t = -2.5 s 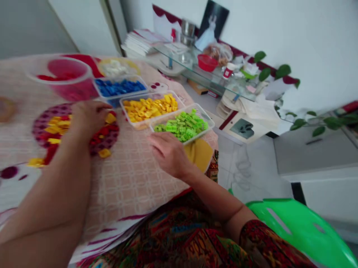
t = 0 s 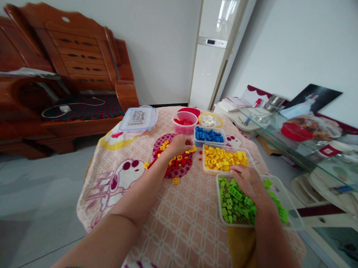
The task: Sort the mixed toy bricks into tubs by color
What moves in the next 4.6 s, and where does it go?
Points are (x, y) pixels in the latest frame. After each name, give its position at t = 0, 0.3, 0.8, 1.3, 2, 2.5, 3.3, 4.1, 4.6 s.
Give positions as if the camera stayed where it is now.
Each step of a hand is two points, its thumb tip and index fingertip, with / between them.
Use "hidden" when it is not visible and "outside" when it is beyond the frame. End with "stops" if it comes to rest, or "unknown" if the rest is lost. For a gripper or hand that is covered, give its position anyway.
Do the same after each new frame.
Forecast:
yellow toy brick: (193, 150) (206, 150) hidden hidden hidden hidden hidden hidden hidden
left hand: (191, 147)/(192, 148) (204, 150)/(206, 149) (189, 152)/(192, 147) (202, 150)/(204, 147) (184, 145)/(188, 145) (183, 156)/(188, 156) (184, 157)/(186, 157) (192, 150)/(196, 150) (177, 161)/(182, 159)

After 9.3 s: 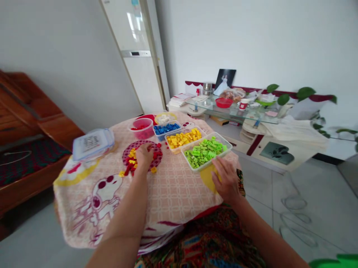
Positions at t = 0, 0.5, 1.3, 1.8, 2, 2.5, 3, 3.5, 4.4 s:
yellow toy brick: hidden hidden hidden (145, 148) (146, 147) (149, 146) (153, 146) (155, 147) (169, 141)
left hand: (152, 148)/(152, 145) (151, 151)/(153, 147) (140, 153)/(137, 149) (142, 153)/(140, 150) (144, 151)/(140, 149) (146, 147)/(146, 144) (150, 147)/(149, 144) (153, 149)/(153, 145) (171, 142)/(170, 139)

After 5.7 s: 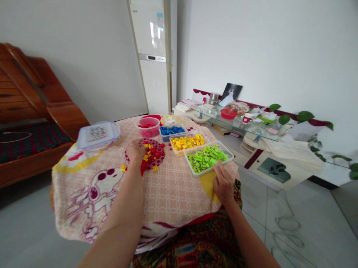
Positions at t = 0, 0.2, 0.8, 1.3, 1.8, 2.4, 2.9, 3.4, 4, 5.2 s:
yellow toy brick: hidden (149, 147) (150, 147) (150, 147) (150, 147) hidden hidden hidden (173, 145) hidden
left hand: (142, 145)/(142, 140) (146, 146)/(146, 141) (146, 148)/(148, 145) (147, 149)/(148, 146) (147, 149)/(147, 146) (147, 149)/(148, 147) (149, 147)/(149, 144) (158, 143)/(161, 138) (173, 146)/(178, 140) (160, 141)/(162, 136)

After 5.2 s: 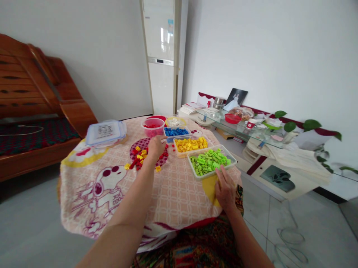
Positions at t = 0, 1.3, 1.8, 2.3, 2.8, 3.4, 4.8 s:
yellow toy brick: hidden (156, 145) (180, 143) hidden hidden hidden hidden
yellow toy brick: hidden hidden hidden hidden (150, 146) (176, 146) hidden
left hand: (164, 142)/(167, 137) (153, 148)/(158, 142) (180, 145)/(184, 138) (149, 147)/(149, 145) (152, 148)/(152, 148) (178, 148)/(179, 146) unknown

